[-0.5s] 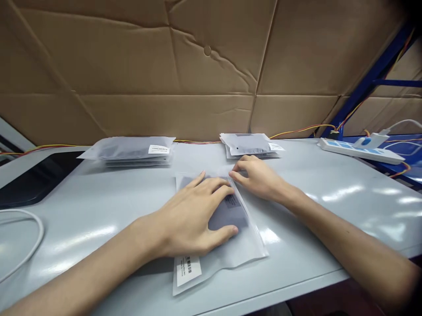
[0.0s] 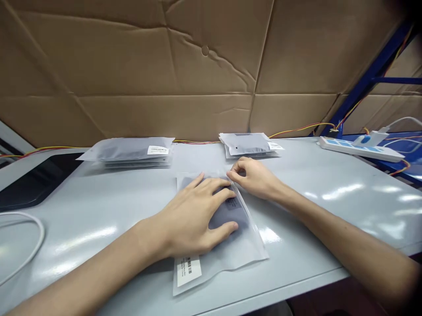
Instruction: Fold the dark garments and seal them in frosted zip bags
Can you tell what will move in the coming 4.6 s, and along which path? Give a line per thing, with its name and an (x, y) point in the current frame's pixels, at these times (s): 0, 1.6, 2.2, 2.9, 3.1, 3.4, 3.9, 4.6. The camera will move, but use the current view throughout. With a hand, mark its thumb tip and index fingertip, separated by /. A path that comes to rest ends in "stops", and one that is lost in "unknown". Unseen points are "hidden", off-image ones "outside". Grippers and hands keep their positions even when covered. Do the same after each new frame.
frosted zip bag with barcode label: (216, 230) (202, 210) (210, 218) stops
navy blue garment: (218, 212) (204, 199) (213, 211) (214, 211) (214, 211) (214, 211) (216, 207) (252, 182)
left hand: (237, 226)/(238, 199) (220, 193)/(218, 187) (227, 205)/(230, 185) (227, 205)/(230, 182) (228, 206)/(231, 181) (228, 206)/(231, 182) (227, 202)/(227, 179) (223, 206)/(221, 183)

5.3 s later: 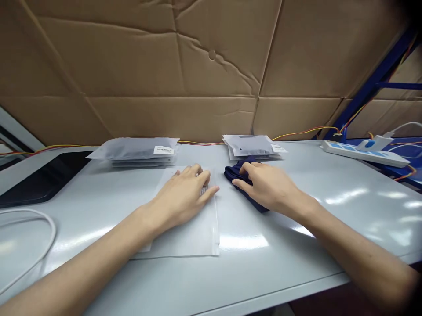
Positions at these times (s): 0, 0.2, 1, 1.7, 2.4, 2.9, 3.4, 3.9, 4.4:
frosted zip bag with barcode label: (183, 214) (180, 215) (145, 245) stops
navy blue garment: (251, 184) (251, 186) (259, 184) (249, 182) (247, 177) (243, 182) (248, 182) (254, 187) (252, 194)
left hand: (217, 185)/(206, 190) (219, 185)/(211, 185) (228, 200)/(229, 193) (242, 208)/(244, 196) (205, 165)/(203, 153) (209, 178)/(205, 176) (213, 174)/(203, 198) (222, 187)/(195, 195) (225, 228)/(231, 194)
right hand: (236, 179)/(243, 179) (238, 177)/(241, 178) (270, 167)/(276, 171) (258, 173)/(259, 177) (275, 169)/(272, 172) (276, 176)/(270, 175) (293, 170)/(297, 174) (291, 176)/(283, 177) (283, 190)/(272, 176)

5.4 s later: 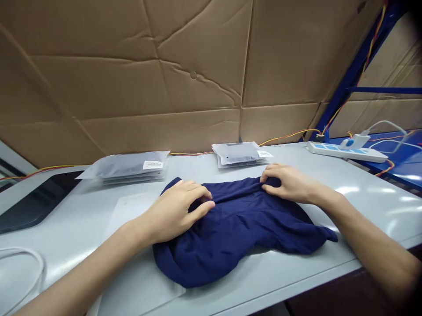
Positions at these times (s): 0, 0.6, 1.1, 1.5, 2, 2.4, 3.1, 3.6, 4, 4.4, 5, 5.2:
navy blue garment: (237, 224) (235, 223) (237, 219) (237, 220) (238, 222) (237, 224) (237, 226) (235, 224) (236, 230) (235, 201) stops
left hand: (213, 203)/(212, 204) (204, 181)/(203, 181) (213, 193)/(213, 180) (209, 197)/(214, 181) (208, 200)/(213, 182) (208, 201)/(211, 182) (200, 181)/(200, 180) (195, 176)/(194, 173) (206, 188)/(213, 191) (210, 197)/(213, 187) stops
right hand: (264, 186)/(262, 187) (269, 157)/(264, 151) (253, 179)/(249, 176) (252, 180)/(249, 175) (254, 180)/(251, 176) (255, 179)/(252, 174) (263, 175)/(258, 176) (268, 169)/(266, 167) (260, 178)/(270, 190) (263, 175)/(261, 177) (262, 176)/(259, 172) (262, 177)/(263, 179)

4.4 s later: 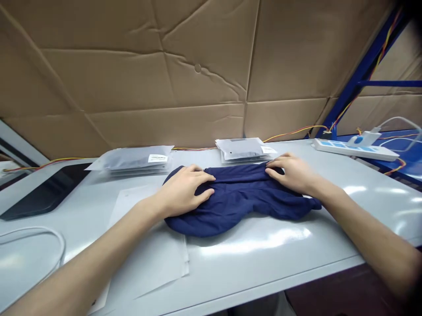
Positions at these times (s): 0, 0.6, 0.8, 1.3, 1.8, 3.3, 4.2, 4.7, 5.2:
navy blue garment: (237, 196) (237, 194) (238, 194) (235, 190) (234, 190) (224, 183) stops
left hand: (213, 191)/(216, 181) (214, 191)/(216, 177) (214, 191)/(216, 179) (214, 187)/(213, 175) (191, 203)/(193, 197) (181, 180)/(175, 186) (175, 178)/(169, 175) (177, 178)/(175, 176) (178, 180)/(180, 180)
right hand: (266, 170)/(265, 172) (265, 171)/(262, 168) (266, 172)/(266, 175) (264, 173)/(261, 169) (285, 189)/(280, 183) (262, 173)/(258, 173) (265, 172)/(264, 174) (270, 166)/(273, 161) (269, 167)/(271, 163)

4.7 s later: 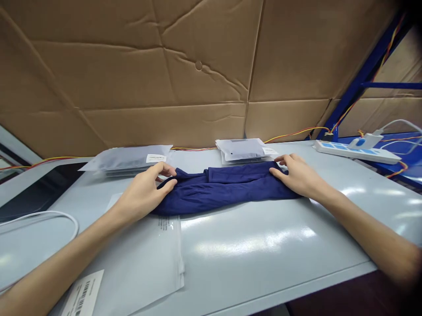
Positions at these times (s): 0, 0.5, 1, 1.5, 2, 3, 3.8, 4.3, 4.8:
navy blue garment: (226, 188) (227, 187) (226, 188) (225, 188) (226, 189) (236, 187) (252, 186) (253, 187) (252, 190)
left hand: (176, 180)/(174, 177) (177, 182)/(180, 182) (184, 191)/(178, 195) (174, 182)/(173, 178) (169, 182)/(165, 186) (199, 154)/(197, 155) (237, 187)/(232, 171) (242, 194)/(234, 176) (223, 201)/(224, 177)
right hand: (271, 168)/(274, 163) (270, 169)/(273, 165) (272, 167)/(278, 167) (271, 165)/(278, 166) (269, 168)/(273, 155) (267, 169)/(267, 155) (268, 171)/(265, 160) (268, 170)/(265, 160) (270, 168)/(267, 157)

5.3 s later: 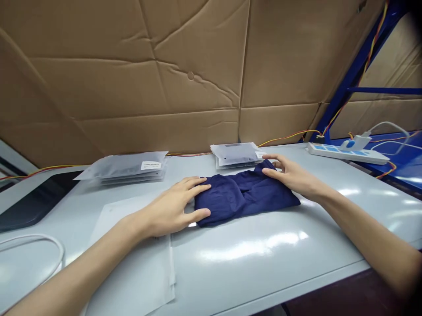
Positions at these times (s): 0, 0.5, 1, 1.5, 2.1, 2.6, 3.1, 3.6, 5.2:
frosted zip bag with barcode label: (129, 256) (129, 256) (129, 256) (129, 256) (129, 256) (129, 256) (129, 256) (129, 256) (157, 227)
navy blue garment: (244, 193) (244, 193) (244, 191) (244, 192) (246, 191) (225, 199) (223, 202) (228, 205) (243, 206)
left hand: (209, 210)/(211, 186) (208, 211)/(221, 199) (207, 209)/(219, 198) (208, 208)/(217, 195) (205, 206)/(207, 188) (190, 181)/(196, 178) (212, 196)/(207, 188) (207, 189)/(218, 183) (186, 210)/(195, 197)
right hand: (263, 168)/(260, 158) (264, 168)/(259, 160) (264, 167)/(260, 160) (264, 168)/(259, 161) (262, 163)/(256, 157) (206, 176)/(208, 166) (228, 182)/(234, 193) (227, 184)/(217, 181) (240, 187)/(232, 182)

